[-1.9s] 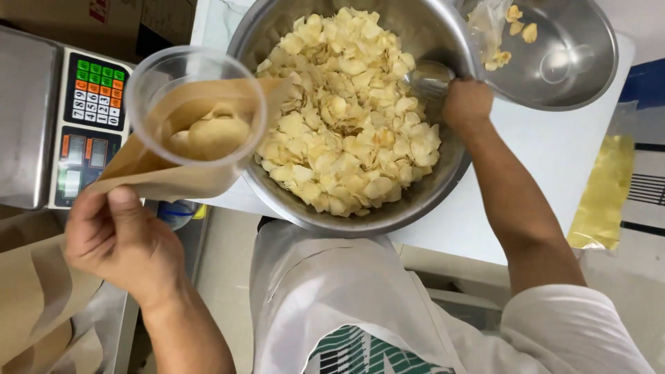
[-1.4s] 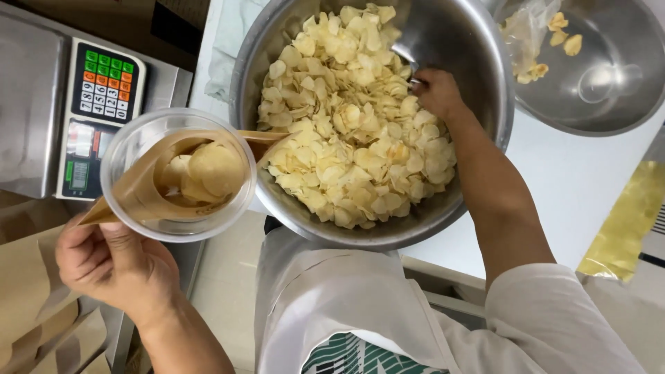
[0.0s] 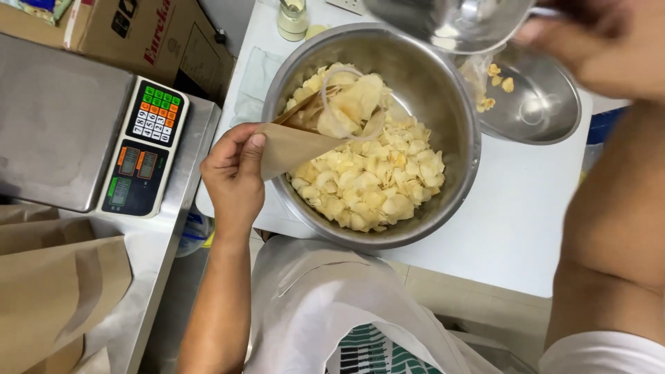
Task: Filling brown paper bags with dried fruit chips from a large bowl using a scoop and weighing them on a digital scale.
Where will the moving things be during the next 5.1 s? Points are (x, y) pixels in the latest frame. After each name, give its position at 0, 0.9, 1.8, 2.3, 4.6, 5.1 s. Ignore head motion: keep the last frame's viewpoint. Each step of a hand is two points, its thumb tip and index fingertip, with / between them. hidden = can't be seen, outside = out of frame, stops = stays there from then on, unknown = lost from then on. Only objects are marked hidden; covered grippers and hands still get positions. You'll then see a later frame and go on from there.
metal scoop: (452, 21) (449, 34) (382, 51) (451, 74) (534, 182) (408, 107)
clear plastic cup funnel: (353, 104) (372, 88) (314, 64) (393, 89) (467, 203) hidden
brown paper bag: (306, 133) (287, 137) (279, 133) (98, 95) (95, 122) (95, 122)
left hand: (259, 136)/(263, 128) (211, 122)/(215, 115) (211, 151)/(218, 140) outside (137, 248)/(142, 260) (250, 277)/(252, 260)
right hand: (519, 25)/outside (397, 62)/(413, 66) (341, 69)/(348, 100) (406, 94)/(407, 99) (505, 202)/(517, 207) (430, 130)/(429, 123)

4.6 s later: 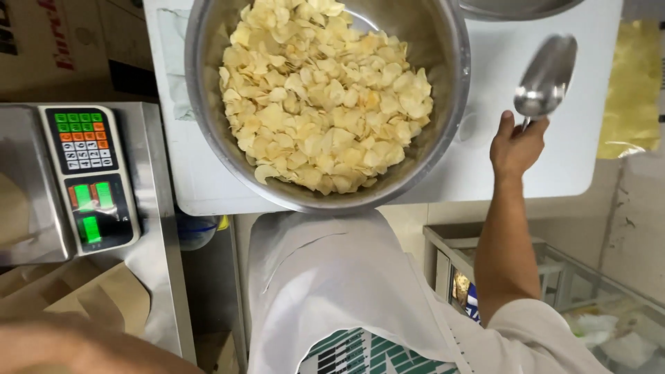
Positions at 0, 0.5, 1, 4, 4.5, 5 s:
metal scoop: (544, 78) (369, 22) (326, 29) (312, 22) (333, 36) (340, 66)
left hand: (100, 310)/(114, 315) (248, 272)/(247, 254) (253, 285)/(245, 277) unknown
right hand: (509, 114)/(526, 115) (402, 45)/(401, 35) (357, 41)/(351, 41) (335, 20)/(335, 13) (364, 42)/(360, 39) (376, 76)/(377, 81)

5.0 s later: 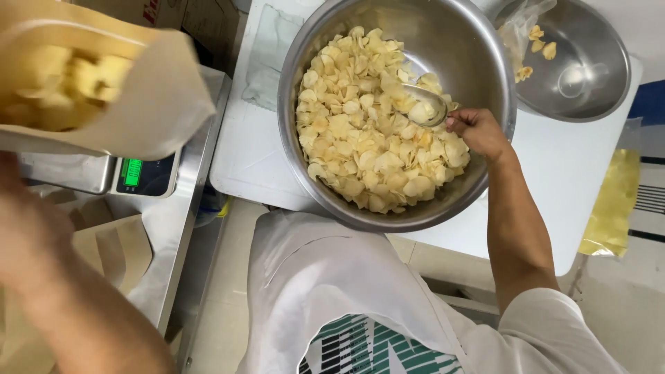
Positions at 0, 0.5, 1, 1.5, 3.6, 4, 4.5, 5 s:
metal scoop: (418, 105) (413, 83) (316, 82) (417, 79) (492, 116) (513, 117) (559, 71) (359, 152)
brown paper bag: hidden (214, 123) (184, 143) (79, 99) hidden (262, 91) (381, 143) outside
right hand: (447, 122)/(445, 126) (466, 111)/(460, 94) (385, 94)/(377, 74) (445, 126)/(440, 112) (458, 157)/(460, 164) (469, 162)/(467, 166) (469, 135)/(473, 122) (345, 169)/(355, 180)

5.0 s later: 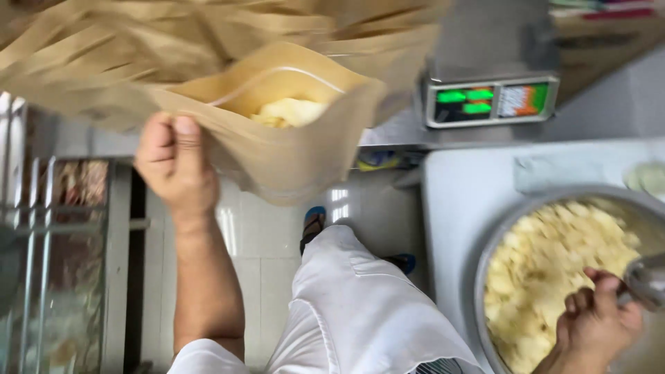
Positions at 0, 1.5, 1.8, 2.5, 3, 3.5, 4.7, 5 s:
metal scoop: (646, 280) (459, 194) (446, 190) (447, 186) (448, 187) (430, 182) outside outside
brown paper bag: (275, 125) outside (10, 62) outside outside outside hidden hidden
left hand: (184, 121)/(196, 140) outside/(5, 84) (25, 93)/(25, 89) outside outside outside (321, 129)/(328, 120) (496, 219)/(499, 217)
right hand: (609, 272)/(595, 284) (441, 191)/(435, 204) (430, 188)/(421, 202) (434, 188)/(423, 198) (434, 188)/(424, 198) (421, 184)/(407, 194) outside outside

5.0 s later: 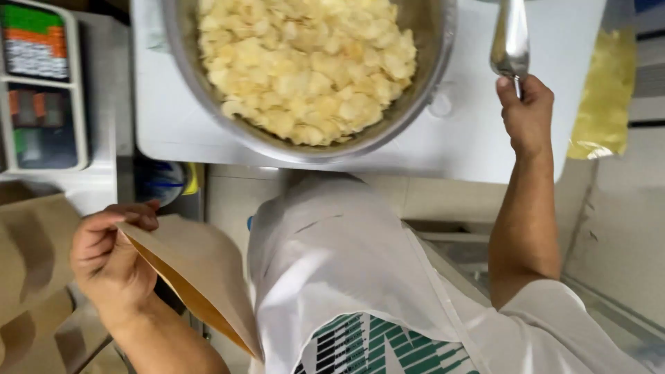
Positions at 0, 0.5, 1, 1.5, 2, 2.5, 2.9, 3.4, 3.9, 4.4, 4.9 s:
metal scoop: (510, 39) outside outside (469, 69) (464, 70) (217, 78) (135, 68) outside outside outside outside
clear plastic cup funnel: (441, 101) (441, 101) (441, 101) (441, 101) (430, 100) (251, 166) (179, 153) (104, 82) (97, 21) outside outside
brown paper bag: (197, 280) (222, 244) (174, 227) (196, 202) (213, 216) (197, 188) (155, 179) (96, 111) (77, 36) outside outside
left hand: (126, 229)/(125, 221) (148, 228)/(162, 223) (93, 196)/(93, 186) (123, 151)/(129, 146) (145, 167)/(150, 166) (139, 136)/(145, 134) (108, 122)/(108, 111) (5, 116)/outside outside outside outside
right hand: (503, 79)/(516, 97) (448, 26)/(439, 33) outside (446, 98)/(452, 106) (451, 103)/(449, 102) (257, 145)/(280, 138) (202, 128)/(205, 123) outside outside outside outside

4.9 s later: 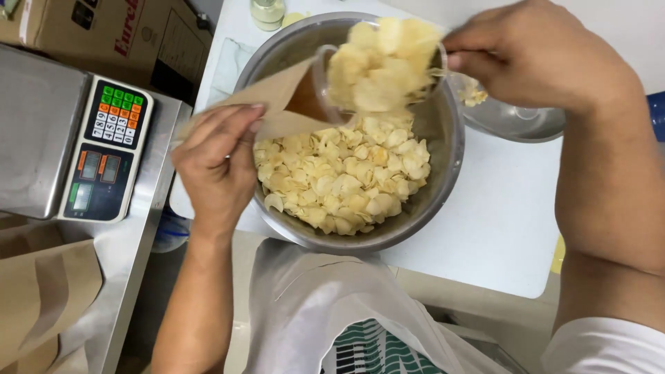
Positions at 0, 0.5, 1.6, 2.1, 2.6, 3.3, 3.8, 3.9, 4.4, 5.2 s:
metal scoop: (387, 69) (442, 42) (431, 156) (413, 127) (375, 96) (432, 56) (440, 61) (442, 62) (417, 133) (352, 100)
clear plastic cup funnel: (332, 85) (345, 79) (271, 66) (250, 55) (243, 71) (296, 63) (337, 77) (313, 75) (260, 64) (252, 68)
brown paper bag: (275, 104) (313, 115) (257, 103) (240, 90) (233, 97) (271, 100) (307, 112) (289, 111) (247, 100) (239, 104)
left hand: (257, 117)/(263, 109) (281, 120)/(280, 106) (205, 119)/(190, 109) (191, 114)/(176, 106) (179, 127)/(163, 117) (227, 114)/(224, 102) (264, 123)/(263, 110) (238, 129)/(234, 117) (197, 125)/(184, 118) (192, 131)/(177, 123)
right hand: (449, 61)/(441, 58) (533, 32)/(567, 57) (455, 168)/(449, 175) (429, 148)/(427, 146) (380, 104)/(377, 105) (487, 60)/(465, 58) unknown

